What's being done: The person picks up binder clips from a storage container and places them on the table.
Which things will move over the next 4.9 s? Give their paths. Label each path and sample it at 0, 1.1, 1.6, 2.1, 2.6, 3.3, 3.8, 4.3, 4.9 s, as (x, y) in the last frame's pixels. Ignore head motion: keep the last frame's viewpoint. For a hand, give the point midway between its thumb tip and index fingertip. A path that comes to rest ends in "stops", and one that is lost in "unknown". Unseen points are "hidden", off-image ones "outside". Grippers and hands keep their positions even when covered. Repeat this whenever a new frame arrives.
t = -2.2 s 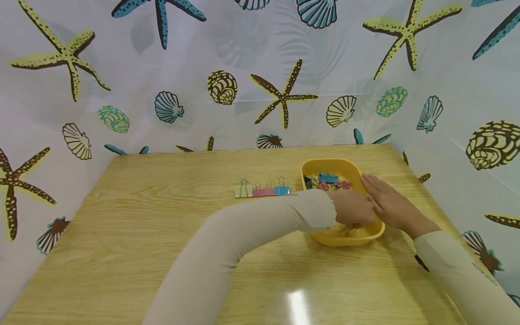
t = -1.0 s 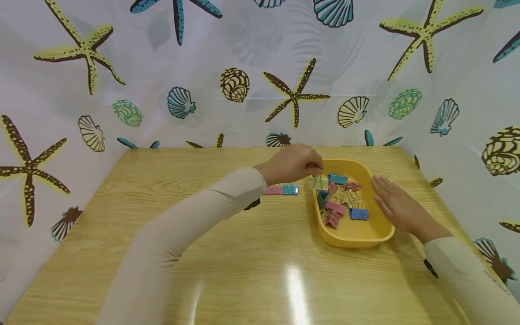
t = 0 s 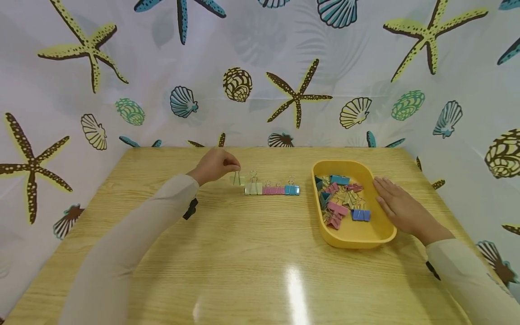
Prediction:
large pink binder clip: (338, 209) (338, 209) (338, 209) (338, 209) (338, 209) (338, 209) (338, 209) (338, 209) (349, 224)
left hand: (243, 169) (242, 177) (242, 177) (242, 175) (271, 171) (345, 190) (347, 198) (344, 204) (342, 212)

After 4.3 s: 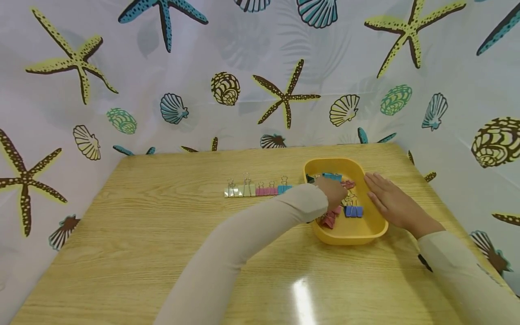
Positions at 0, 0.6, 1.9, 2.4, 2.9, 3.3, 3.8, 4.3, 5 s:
large pink binder clip: (335, 210) (342, 221) (342, 221) (339, 210) (338, 200) (320, 196) (269, 189) (221, 193) (211, 192)
left hand: (336, 201) (334, 209) (338, 214) (341, 199) (338, 191) (323, 184) (273, 176) (227, 180) (217, 179)

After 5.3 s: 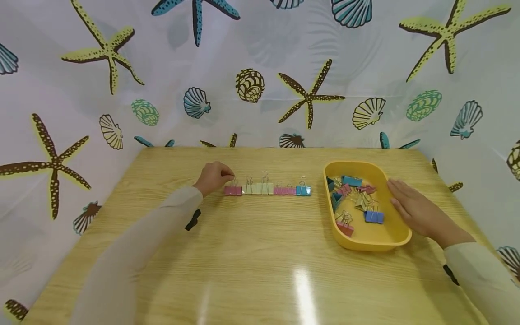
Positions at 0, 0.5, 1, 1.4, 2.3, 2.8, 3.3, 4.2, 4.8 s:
left hand: (237, 176) (237, 175) (239, 174) (238, 175) (285, 163) (341, 168) (361, 178) (361, 191) (364, 193)

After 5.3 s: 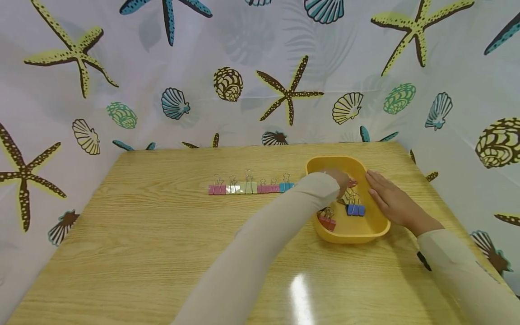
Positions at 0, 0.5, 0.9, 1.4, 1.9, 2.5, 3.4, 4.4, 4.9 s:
large teal binder clip: hidden (327, 204) (327, 200) (337, 199) (323, 192) (291, 181) (228, 174) (194, 189) (197, 188)
left hand: (339, 191) (339, 181) (336, 180) (341, 182) (329, 177) (295, 164) (234, 158) (201, 172) (203, 171)

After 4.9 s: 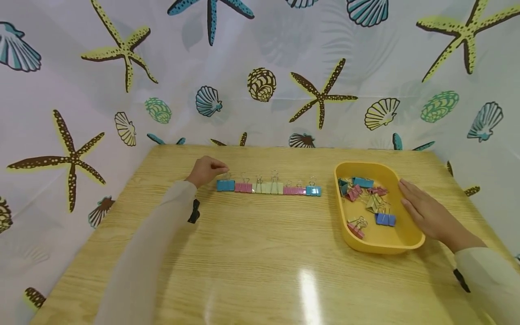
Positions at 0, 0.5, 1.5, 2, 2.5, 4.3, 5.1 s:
left hand: (231, 169) (233, 169) (267, 168) (318, 184) (373, 194) unknown

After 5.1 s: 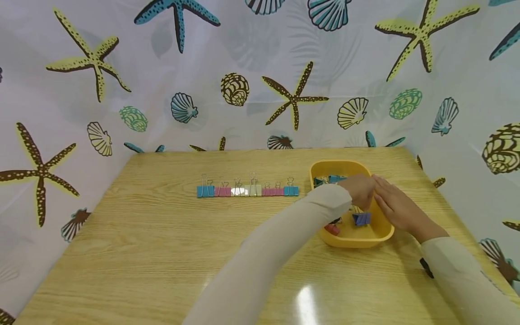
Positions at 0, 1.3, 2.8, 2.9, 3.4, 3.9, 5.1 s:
dark blue binder clip: (362, 218) (356, 207) (183, 188) (184, 189) (190, 192) stops
left hand: (365, 203) (360, 194) (192, 175) (191, 177) (193, 179) stops

